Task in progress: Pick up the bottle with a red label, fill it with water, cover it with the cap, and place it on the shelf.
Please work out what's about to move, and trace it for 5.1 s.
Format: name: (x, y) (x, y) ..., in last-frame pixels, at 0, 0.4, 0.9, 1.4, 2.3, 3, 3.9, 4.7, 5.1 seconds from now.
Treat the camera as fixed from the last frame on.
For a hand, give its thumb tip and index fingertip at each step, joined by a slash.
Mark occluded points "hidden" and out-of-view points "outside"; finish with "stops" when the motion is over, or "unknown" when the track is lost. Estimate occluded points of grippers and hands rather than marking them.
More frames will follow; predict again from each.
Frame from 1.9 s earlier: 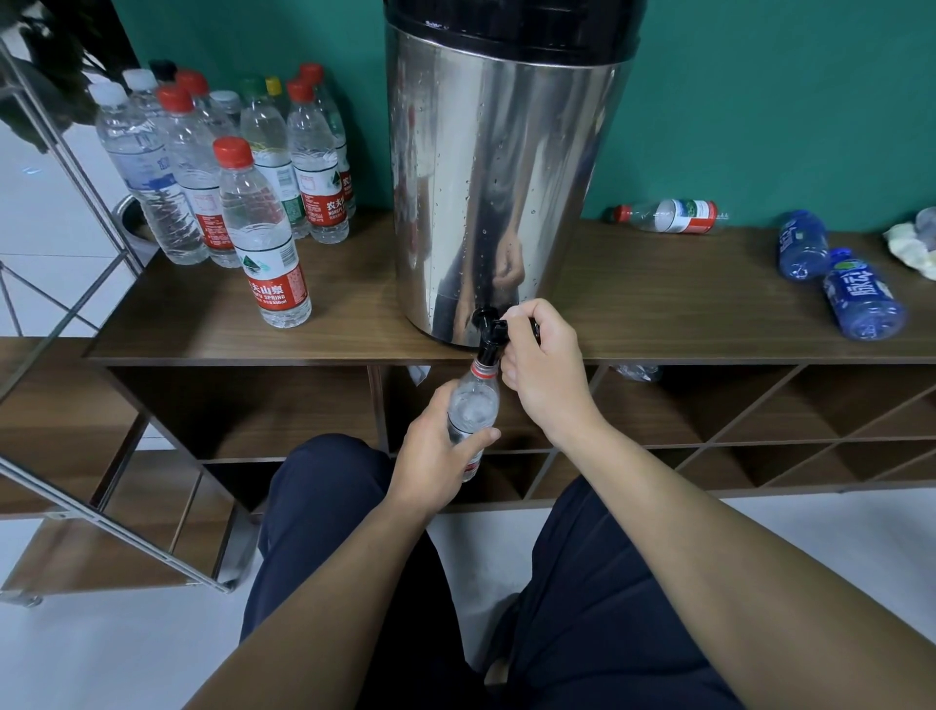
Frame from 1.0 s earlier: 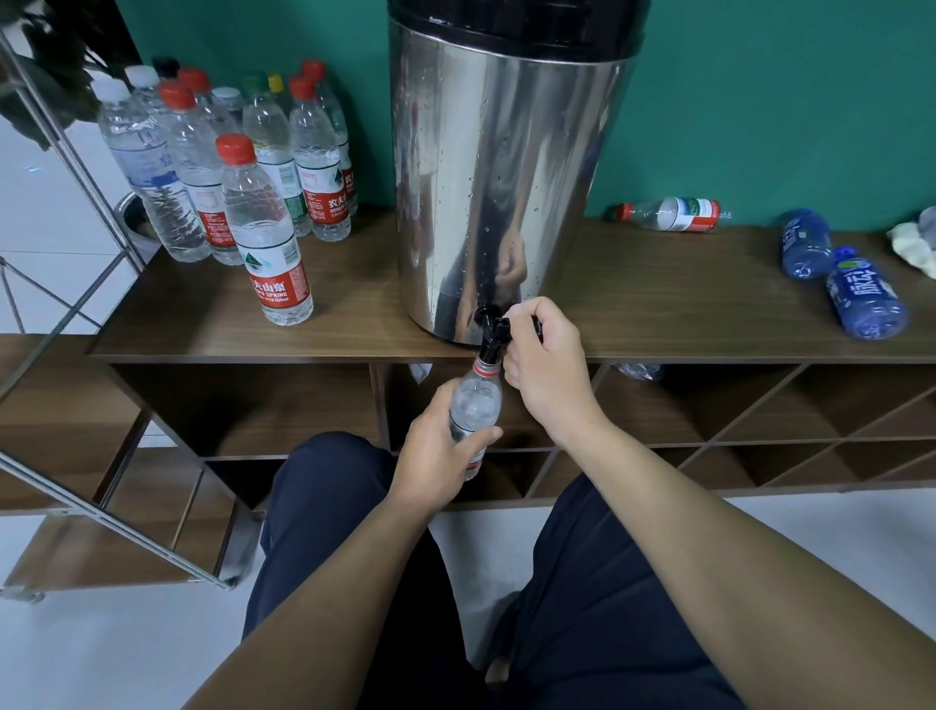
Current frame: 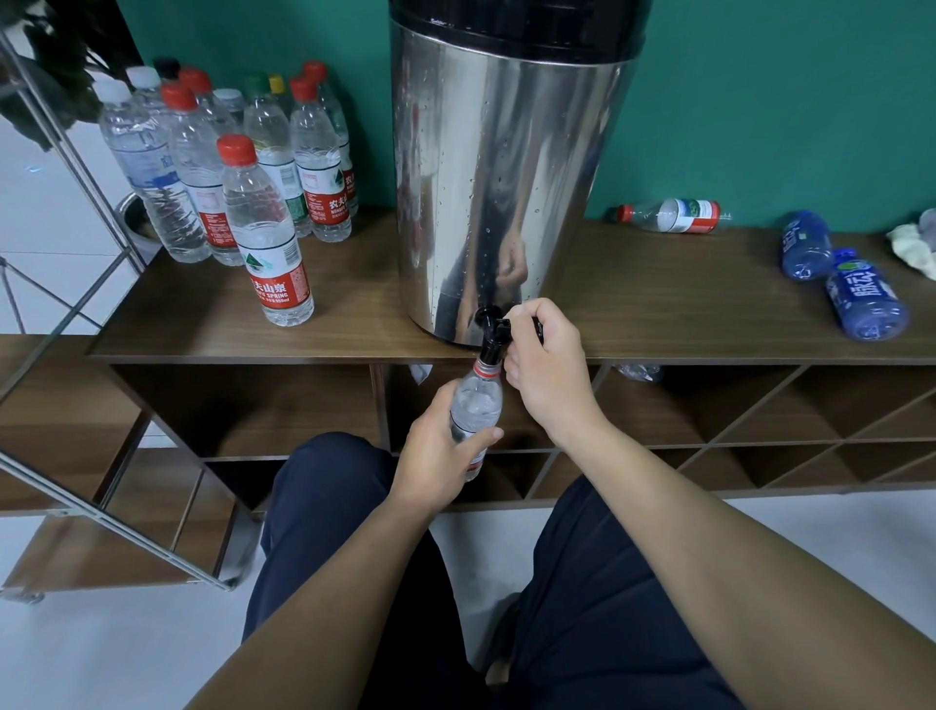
clear bottle with red label: (475, 413) (476, 412) (476, 413) (477, 412) (479, 413) (484, 416) (502, 436) (360, 327) (334, 279)
red bottle cap: hidden hidden hidden hidden hidden (562, 331) (532, 388) (349, 226) (313, 186)
black dispenser tap lever: (532, 328) (533, 328) (533, 329) (535, 327) (505, 299) (499, 310) stops
left hand: (497, 428)/(476, 380) (497, 428)/(476, 380) (499, 430)/(477, 381) (500, 430)/(477, 381) (502, 429)/(480, 383) (508, 435)/(484, 395) (526, 461)/(508, 399) (397, 349)/(370, 279) (370, 294)/(339, 237)
right hand: (513, 313)/(507, 331) (513, 310)/(508, 330) (515, 312)/(506, 328) (515, 307)/(505, 325) (503, 307)/(506, 301) (558, 338)/(563, 312) (531, 385)/(500, 364) (339, 250)/(376, 243) (331, 200)/(301, 181)

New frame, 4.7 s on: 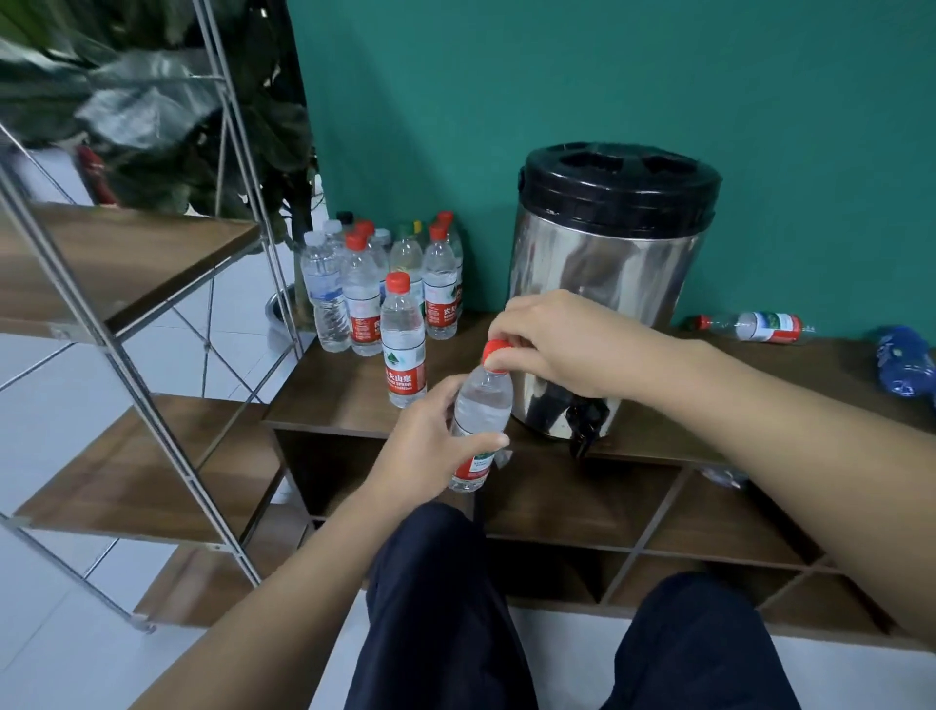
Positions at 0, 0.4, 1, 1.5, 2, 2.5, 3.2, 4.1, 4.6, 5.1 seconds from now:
clear bottle with red label: (481, 417) (460, 379) (454, 370) (452, 367) (449, 366) (440, 331) (436, 300) (461, 303) stops
red bottle cap: (496, 351) (467, 321) (453, 305) (453, 311) (448, 305) (442, 277) (437, 249) (453, 246) stops
clear bottle with red label: (404, 343) (404, 343) (404, 343) (404, 343) (404, 343) (402, 322) (399, 293) (428, 297) stops
left hand: (507, 437)/(488, 379) (485, 390)/(463, 345) (477, 378)/(454, 340) (477, 379)/(455, 343) (410, 386)/(383, 364) (415, 360)/(403, 348) (403, 347)/(403, 340) (694, 314)/(707, 300) (745, 348)/(726, 335) (723, 336)/(692, 315)
right hand: (480, 364)/(500, 356) (470, 324)/(448, 309) (431, 315)/(449, 308) (438, 331)/(449, 302) (435, 401)/(458, 363) (425, 361)/(451, 335) (424, 333)/(446, 331) (730, 310)/(727, 300) (841, 362)/(841, 350) (800, 335)/(828, 327)

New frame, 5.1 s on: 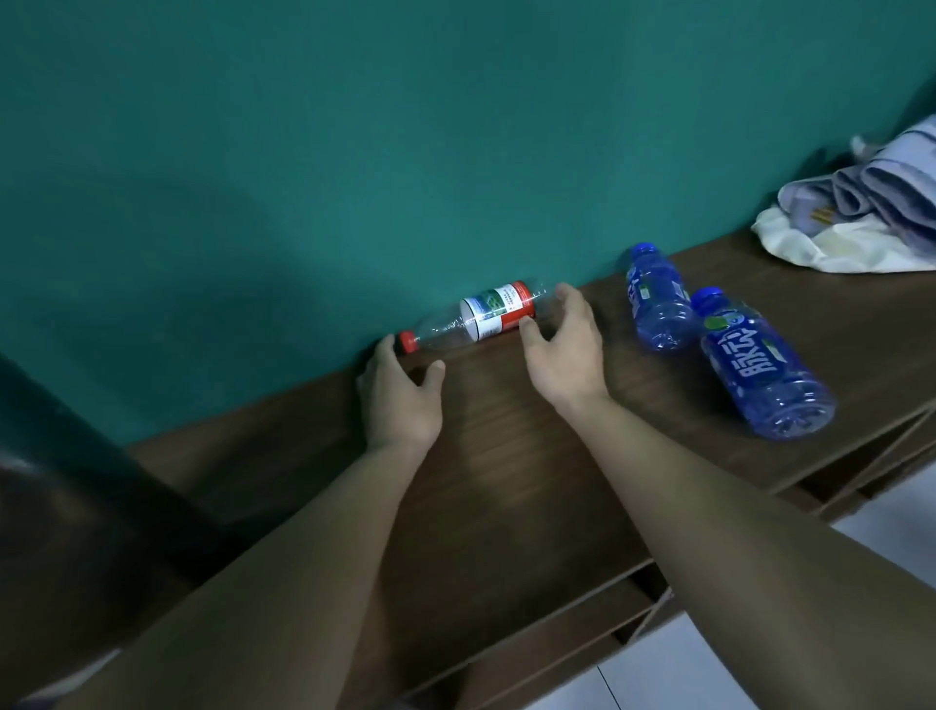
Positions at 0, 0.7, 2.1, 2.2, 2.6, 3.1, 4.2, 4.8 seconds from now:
clear bottle with red label: (486, 313) (426, 353) hidden hidden outside outside outside outside
red bottle cap: (408, 341) (318, 271) hidden hidden hidden outside hidden hidden
left hand: (433, 358)/(388, 337) (410, 306)/(309, 246) unknown
right hand: (526, 318)/(558, 289) (468, 383)/(494, 363) unknown

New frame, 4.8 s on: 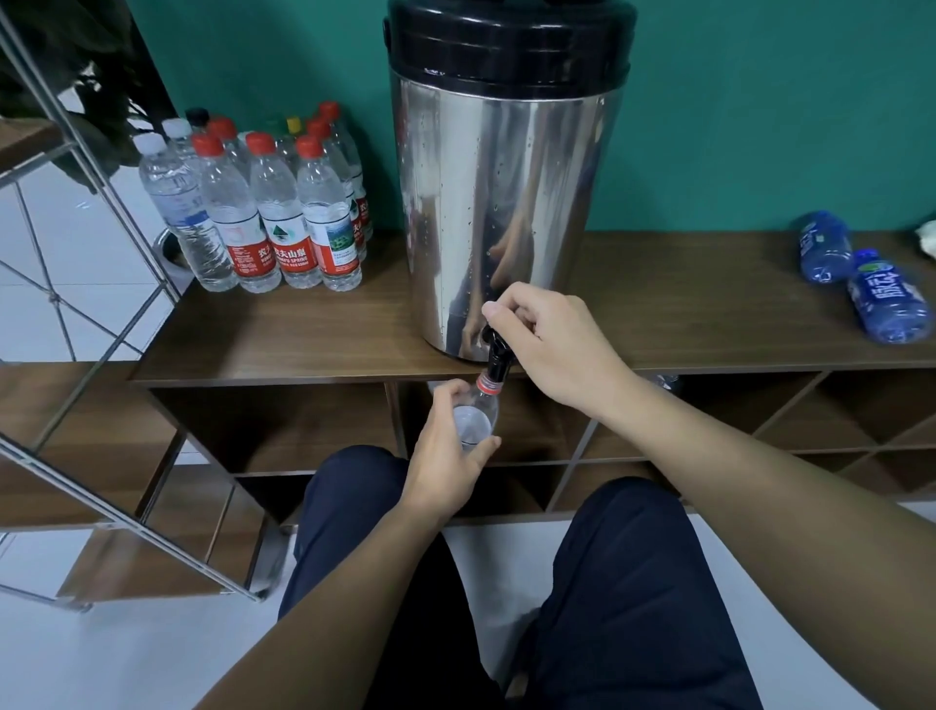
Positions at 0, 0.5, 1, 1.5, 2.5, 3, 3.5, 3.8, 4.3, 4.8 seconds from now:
black dispenser tap lever: (502, 325) (524, 345) (531, 340) stops
right hand: (490, 304)/(499, 335) (539, 319)/(514, 336) (517, 332)/(507, 346) stops

